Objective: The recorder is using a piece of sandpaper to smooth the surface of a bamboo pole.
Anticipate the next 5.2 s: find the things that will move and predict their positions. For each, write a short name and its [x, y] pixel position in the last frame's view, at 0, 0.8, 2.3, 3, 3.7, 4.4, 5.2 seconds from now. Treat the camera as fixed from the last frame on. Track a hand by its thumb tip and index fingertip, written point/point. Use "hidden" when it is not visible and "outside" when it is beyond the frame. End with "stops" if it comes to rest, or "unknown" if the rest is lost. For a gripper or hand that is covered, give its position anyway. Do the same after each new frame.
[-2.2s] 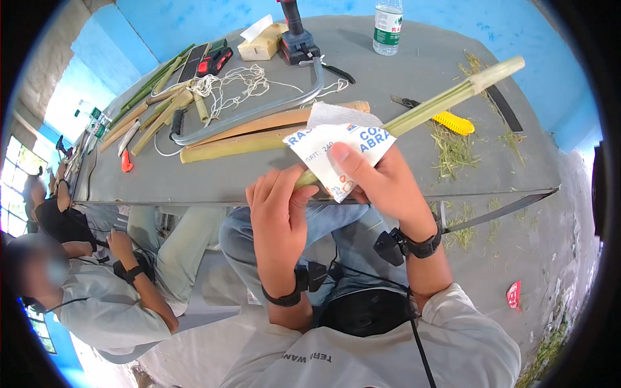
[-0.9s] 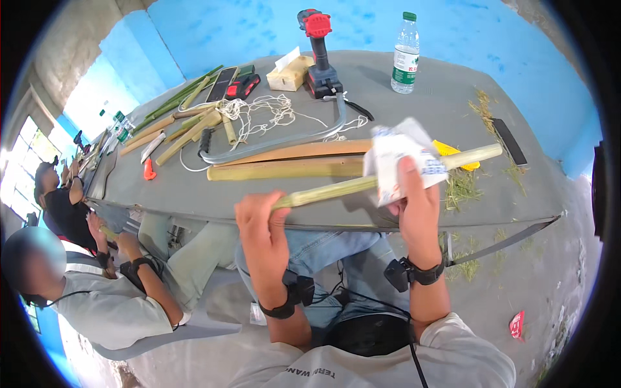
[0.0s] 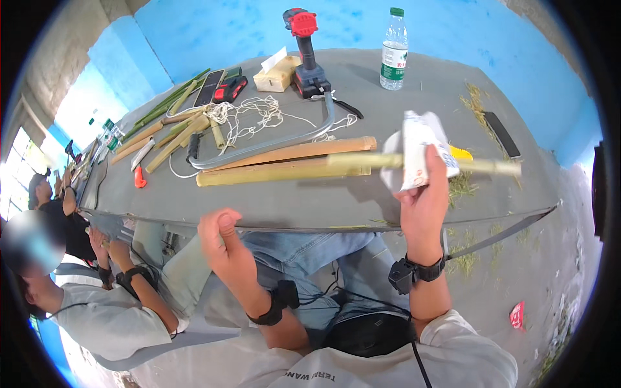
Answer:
peeled pale green bamboo pole: [427, 164] [372, 180] [367, 184] [407, 184] [370, 192] [367, 187] [373, 173]
folded white-backed sandpaper sheet: [419, 152] [379, 170] [406, 157] [350, 196] [413, 163] [413, 157] [353, 177]
left hand: [236, 216]/[238, 213] [283, 218]/[272, 210] [265, 217]/[263, 214] [270, 216]/[276, 224] [227, 213]/[246, 231] [227, 213]/[245, 225] [242, 215]/[260, 237]
right hand: [429, 150]/[412, 144] [389, 158]/[372, 160] [420, 152]/[396, 153] [358, 192]/[348, 180] [425, 162]/[403, 159] [427, 152]/[404, 156] [362, 171]/[349, 173]

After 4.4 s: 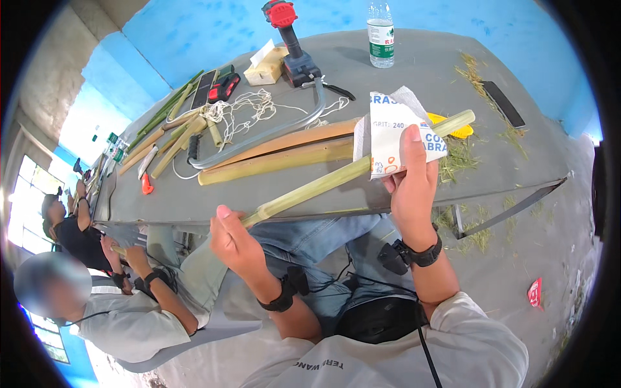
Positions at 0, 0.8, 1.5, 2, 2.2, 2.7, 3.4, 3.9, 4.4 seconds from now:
peeled pale green bamboo pole: [354, 170] [360, 154] [376, 143] [404, 132] [389, 135] [384, 150] [387, 130] [361, 154] [380, 131]
folded white-backed sandpaper sheet: [398, 133] [337, 161] [349, 154] [378, 135] [355, 156] [383, 137] [344, 163] [374, 141] [347, 163]
left hand: [222, 211]/[242, 220] [238, 211]/[258, 230] [296, 206]/[289, 206] [246, 206]/[258, 210] [307, 204]/[302, 208] [295, 203]/[295, 224] [318, 203]/[314, 206] [268, 207]/[285, 228] [315, 206]/[310, 211]
right hand: [412, 127]/[389, 133] [344, 154]/[335, 157] [360, 142]/[346, 152] [391, 122]/[368, 136] [358, 144]/[344, 149] [391, 128]/[376, 125] [340, 163]/[336, 163] [380, 129]/[364, 142] [348, 156]/[339, 163]

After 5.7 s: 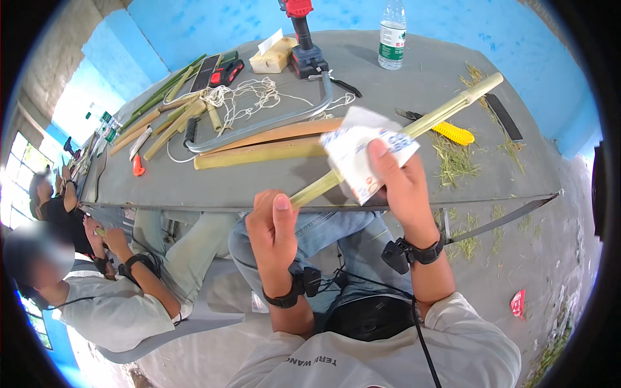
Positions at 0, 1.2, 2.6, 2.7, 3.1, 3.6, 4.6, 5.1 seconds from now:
peeled pale green bamboo pole: [390, 145] [395, 150] [375, 135] [371, 141] [385, 157] [383, 129] [357, 99] [387, 131]
folded white-backed sandpaper sheet: [367, 153] [400, 134] [351, 159] [402, 140] [381, 137] [356, 154] [375, 154] [382, 146]
left hand: [281, 195]/[289, 218] [320, 202]/[312, 215] [321, 213]/[302, 213] [310, 214]/[291, 214] [321, 218]/[302, 214] [318, 214]/[307, 207] [301, 201]/[298, 199] [327, 212]/[318, 206]
right hand: [367, 152]/[354, 150] [413, 130]/[396, 127] [339, 172]/[334, 171] [413, 133]/[390, 131] [388, 132]/[369, 137] [362, 144]/[352, 145] [385, 146]/[366, 141] [379, 142]/[365, 143]

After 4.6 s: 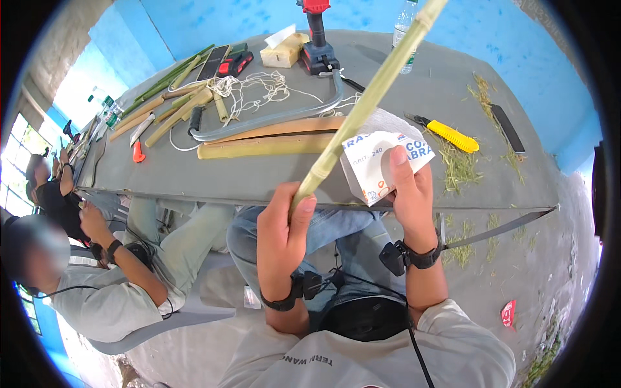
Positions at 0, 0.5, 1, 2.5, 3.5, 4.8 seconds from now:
peeled pale green bamboo pole: [371, 99] [398, 133] [380, 119] [398, 144] [389, 147] [382, 156]
folded white-backed sandpaper sheet: [385, 155] [393, 148] [356, 166] [398, 143] stops
left hand: [308, 197]/[305, 195] [333, 210]/[324, 203] [333, 207]/[322, 201] [331, 210]/[320, 215] [325, 213]/[312, 218] [319, 221]/[306, 222]
right hand: [396, 148]/[376, 142] [391, 144]/[375, 144] [358, 161]/[351, 162] [386, 140]/[372, 141] [386, 142]/[369, 144] [402, 141]/[382, 134]

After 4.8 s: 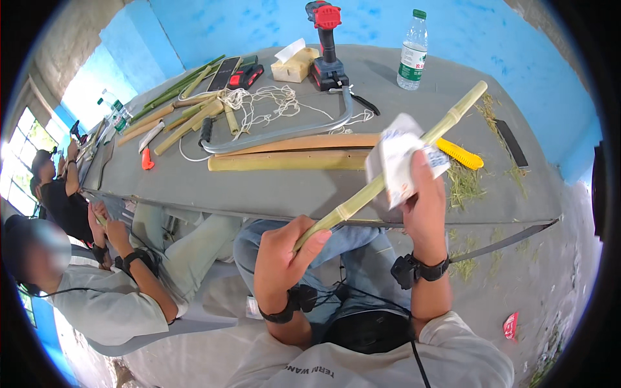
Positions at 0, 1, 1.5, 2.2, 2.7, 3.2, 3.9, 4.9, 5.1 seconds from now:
peeled pale green bamboo pole: [391, 173] [408, 175] [407, 163] [415, 155] [415, 152] [395, 150] [395, 158] [401, 169] [386, 161]
folded white-backed sandpaper sheet: [405, 159] [414, 157] [376, 179] [372, 180] [369, 185] [374, 177] [393, 172] [409, 159] [376, 178]
left hand: [328, 234]/[315, 235] [348, 229]/[332, 231] [341, 227]/[327, 234] [343, 225]/[332, 226] [332, 220]/[331, 232] [325, 214]/[328, 235] [332, 208]/[344, 247] [332, 222]/[331, 242] [332, 223]/[332, 243]
right hand: [411, 159]/[391, 151] [402, 158]/[389, 156] [383, 170]/[367, 172] [386, 171]/[373, 170] [382, 175]/[371, 178] [388, 168]/[377, 172] [400, 157]/[388, 158] [427, 148]/[408, 146] [374, 172]/[372, 178]

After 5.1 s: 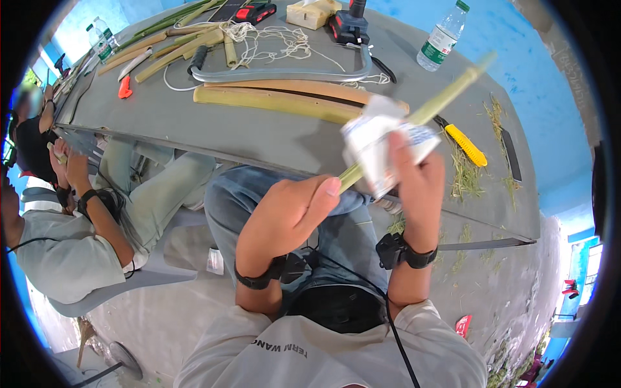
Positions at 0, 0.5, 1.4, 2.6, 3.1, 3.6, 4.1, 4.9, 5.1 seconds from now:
peeled pale green bamboo pole: [406, 129] [412, 153] [393, 155] [424, 130] [418, 142] [419, 85] [454, 70] [371, 154] [367, 163]
folded white-backed sandpaper sheet: [388, 145] [434, 133] [427, 132] [396, 145] [413, 136] [375, 156] [404, 172] [417, 160] [415, 163]
left hand: [332, 184]/[324, 207] [340, 200]/[322, 207] [288, 216]/[276, 224] [353, 203]/[336, 208] [338, 193]/[329, 210] [358, 191]/[358, 193] [317, 198]/[310, 194] [345, 166]/[321, 153] [352, 169]/[331, 171]
right hand: [389, 138]/[382, 144] [457, 134]/[442, 122] [442, 131]/[426, 118] [415, 138]/[395, 136] [435, 126]/[414, 119] [385, 146]/[369, 147] [410, 171]/[396, 168] [435, 158]/[439, 148] [433, 160]/[432, 142]

